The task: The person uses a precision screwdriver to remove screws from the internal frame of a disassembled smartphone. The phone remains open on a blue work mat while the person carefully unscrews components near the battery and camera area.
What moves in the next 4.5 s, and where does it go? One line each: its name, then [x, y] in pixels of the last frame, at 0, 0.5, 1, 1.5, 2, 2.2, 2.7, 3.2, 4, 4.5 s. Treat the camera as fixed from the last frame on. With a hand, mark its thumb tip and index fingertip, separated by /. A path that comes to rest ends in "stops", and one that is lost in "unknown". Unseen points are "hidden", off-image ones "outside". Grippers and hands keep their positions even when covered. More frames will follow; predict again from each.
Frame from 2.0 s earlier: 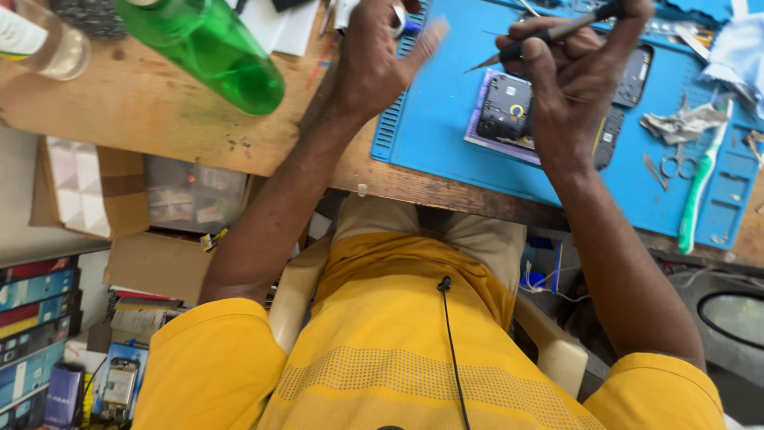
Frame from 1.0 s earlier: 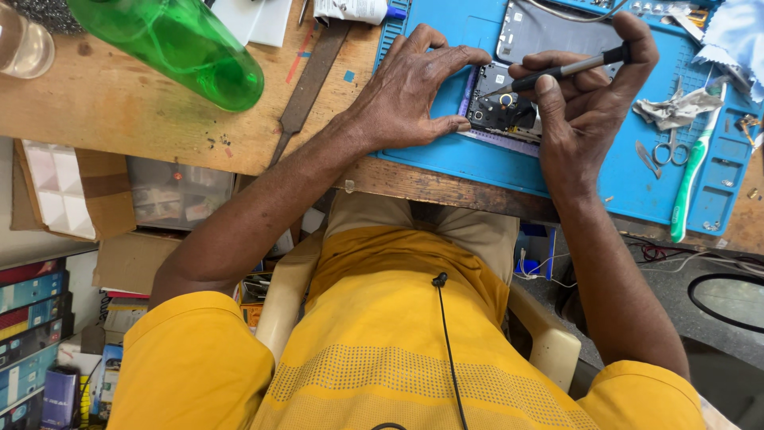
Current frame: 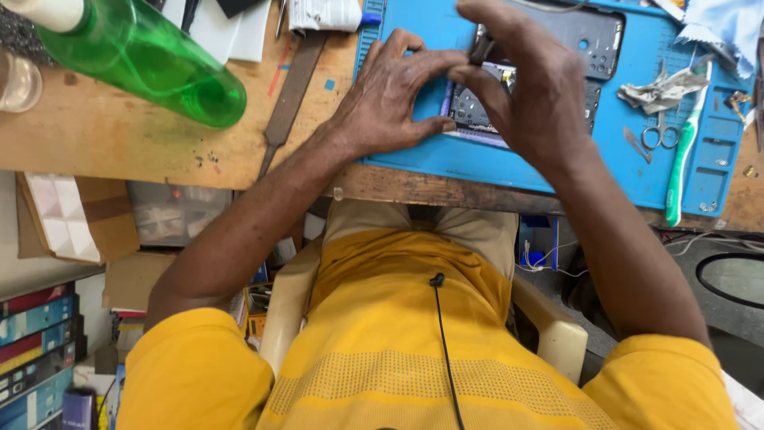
black and silver precision screwdriver: [481, 45] [490, 45] [494, 51] [622, 172] outside outside outside outside [566, 152] [556, 155]
left hand: [448, 131]/[464, 64] [450, 124]/[466, 64] [440, 126]/[464, 70] [457, 120]/[462, 72] [432, 124]/[448, 66] [429, 126]/[445, 63] [432, 125]/[441, 67] [429, 124]/[440, 68] [472, 167]/[478, 139] [446, 152]/[457, 139]
right hand: [455, 72]/[483, 13] [470, 70]/[491, 9] [470, 71]/[487, 27] [601, 170]/[723, 170] outside outside outside outside [555, 151]/[646, 141] [543, 152]/[624, 138]

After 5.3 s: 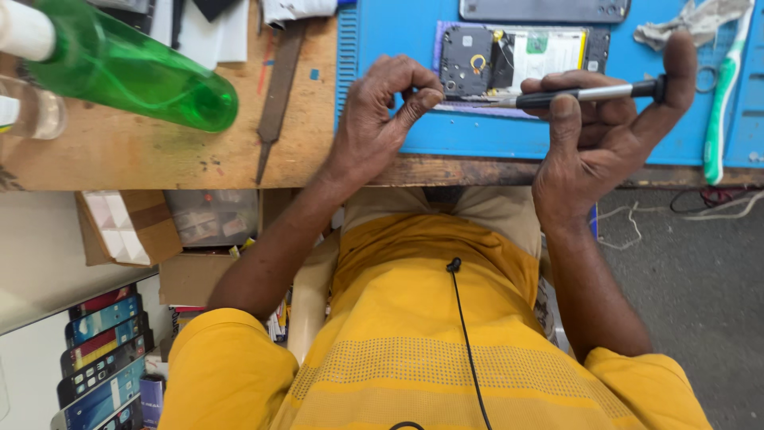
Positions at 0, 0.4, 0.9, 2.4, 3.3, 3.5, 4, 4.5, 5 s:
black and silver precision screwdriver: [567, 96] [537, 78] [532, 72] [469, 43] [461, 38] [457, 39] [457, 42] [524, 84] outside
left hand: [444, 100]/[434, 99] [427, 77]/[438, 95] [427, 80]/[436, 103] [441, 111]/[457, 44] [433, 106]/[452, 47] [436, 107]/[451, 41] [435, 108]/[445, 52] [435, 108]/[445, 12] [453, 103]/outside
right hand: [561, 96]/[674, 66] [516, 81]/[639, 37] [505, 81]/[620, 27] [446, 65]/[451, 4] [432, 52]/outside [431, 62]/outside [451, 70]/[452, 16] [507, 92]/[573, 35] outside

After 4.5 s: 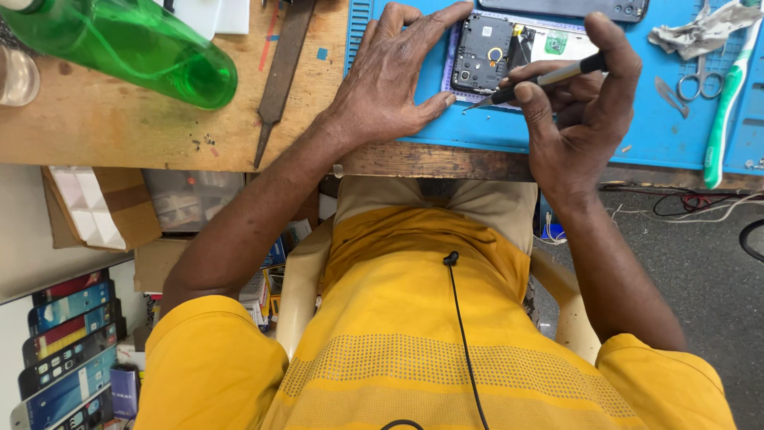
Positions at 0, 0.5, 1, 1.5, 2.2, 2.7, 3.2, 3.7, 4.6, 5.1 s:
black and silver precision screwdriver: [540, 81] outside outside outside outside outside outside outside [559, 57] [584, 102]
left hand: [443, 100]/[465, 1] [461, 97]/outside [459, 100]/outside [459, 99]/outside [461, 100]/[465, 10] [460, 99]/[465, 4] [465, 94]/[459, 9] [460, 95]/[469, 48] [457, 95]/[465, 50] [458, 94]/[466, 24]
right hand: [520, 89]/[594, 35] outside outside outside outside [493, 10]/outside outside outside outside [564, 105]/[651, 66]

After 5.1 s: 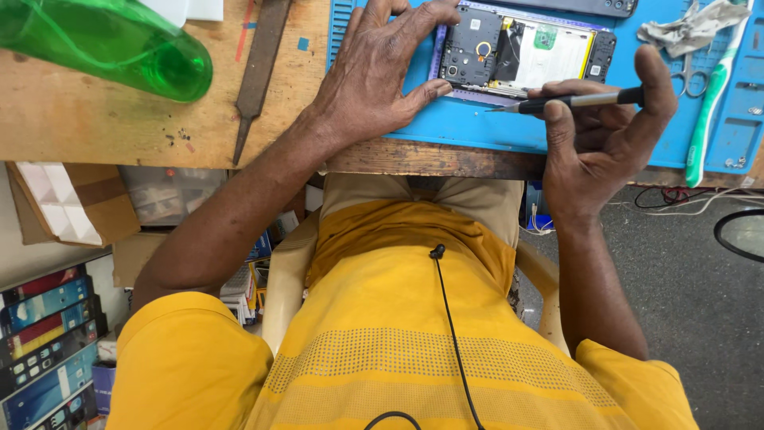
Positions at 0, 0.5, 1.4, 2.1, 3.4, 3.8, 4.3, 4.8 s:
black and silver precision screwdriver: [571, 102] [572, 95] outside outside outside outside [576, 71] [541, 88]
left hand: [444, 89]/[453, 17] [444, 90]/[452, 12] [445, 91]/[464, 29] [445, 91]/[462, 32] [445, 90]/outside [446, 91]/outside [444, 82]/[467, 22] [445, 82]/[469, 20]
right hand: [551, 104]/[637, 67] [555, 98]/[654, 55] outside outside outside outside [542, 68]/[640, 17] [515, 88]/[595, 49]

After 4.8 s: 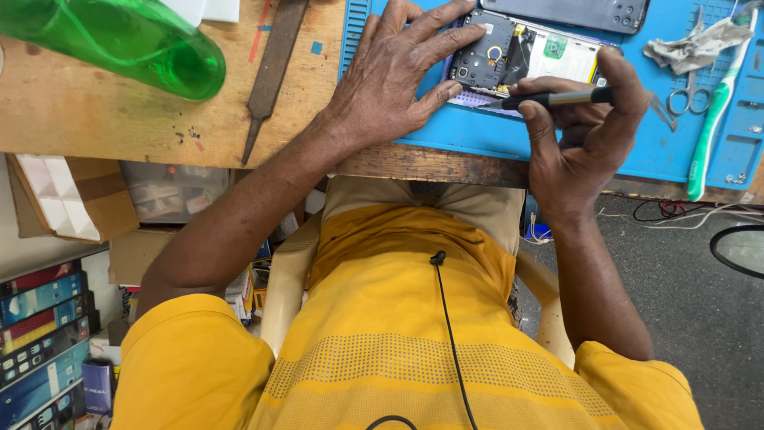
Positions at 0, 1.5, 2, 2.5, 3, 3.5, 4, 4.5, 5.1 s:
black and silver precision screwdriver: [552, 99] [598, 41] [598, 41] [607, 44] [595, 45] [565, 3] outside [553, 1] [713, 144]
left hand: [454, 90]/[481, 30] [454, 109]/[484, 56] [462, 113]/[493, 53] [475, 111]/[495, 53] [466, 110]/[485, 50] [466, 101]/[490, 51] [468, 102]/[493, 59] [465, 103]/[493, 56] [460, 96]/[487, 5]
right hand: [525, 98]/[607, 63] [579, 53]/[685, 3] [575, 51]/[677, 2] [581, 51]/[691, 7] [569, 48]/[673, 8] [525, 29]/outside [528, 21]/outside [523, 16]/outside [515, 62]/[555, 23]

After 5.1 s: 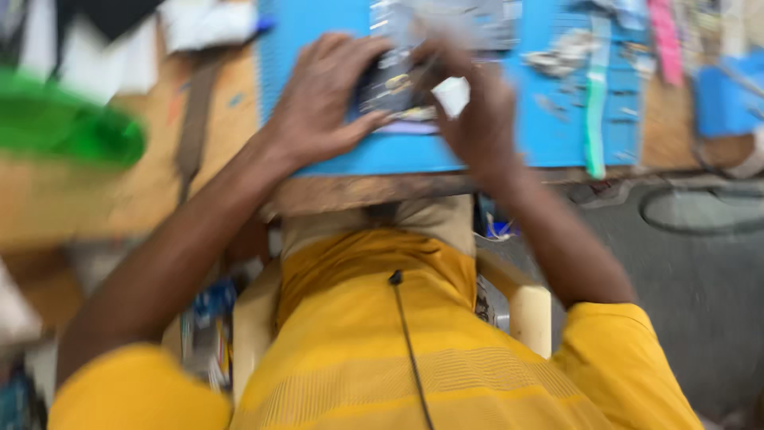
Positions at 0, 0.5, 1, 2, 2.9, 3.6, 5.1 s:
black and silver precision screwdriver: [594, 130] [708, 201] [695, 188] [480, 126] [471, 130] [473, 104] [399, 75]
left hand: [382, 121]/[385, 41] [370, 129]/[379, 44] [369, 129]/[375, 44] [398, 148]/[393, 136] [370, 141]/[376, 127] [364, 132]/[370, 106] [366, 127]/[372, 70]
right hand: [416, 86]/[434, 51] [695, 190]/outside [683, 180]/outside [469, 131]/[543, 104] [457, 129]/[528, 113] [458, 108]/[534, 82] [385, 98]/[391, 43]

